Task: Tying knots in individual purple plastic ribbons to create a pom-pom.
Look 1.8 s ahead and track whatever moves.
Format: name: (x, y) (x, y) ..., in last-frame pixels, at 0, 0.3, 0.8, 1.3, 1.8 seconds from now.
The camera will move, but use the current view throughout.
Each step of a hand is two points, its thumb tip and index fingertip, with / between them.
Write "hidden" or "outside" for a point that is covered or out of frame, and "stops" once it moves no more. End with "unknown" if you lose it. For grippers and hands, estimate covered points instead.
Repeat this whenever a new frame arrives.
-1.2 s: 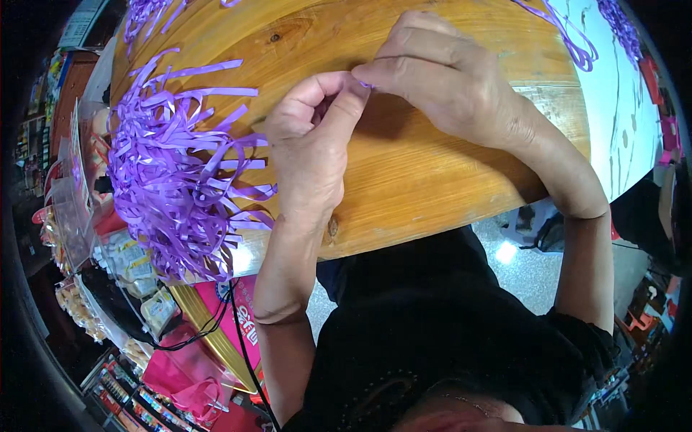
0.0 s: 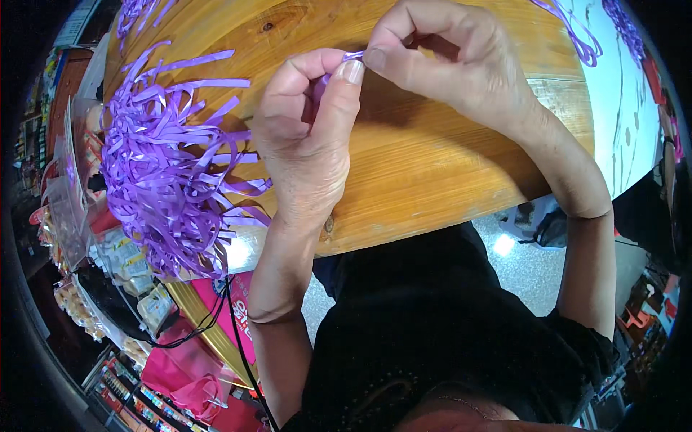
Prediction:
purple plastic ribbon strip: (353, 56) (364, 66) (345, 56) (345, 50) (292, 47)
left hand: (354, 68)/(347, 60) (353, 78)/(358, 62) (331, 69)/(335, 57) (317, 58)/(323, 57) (281, 63)/(290, 60)
right hand: (385, 61)/(380, 61) (386, 62)/(381, 65) (380, 68)/(364, 48) (386, 31)/(374, 18) outside

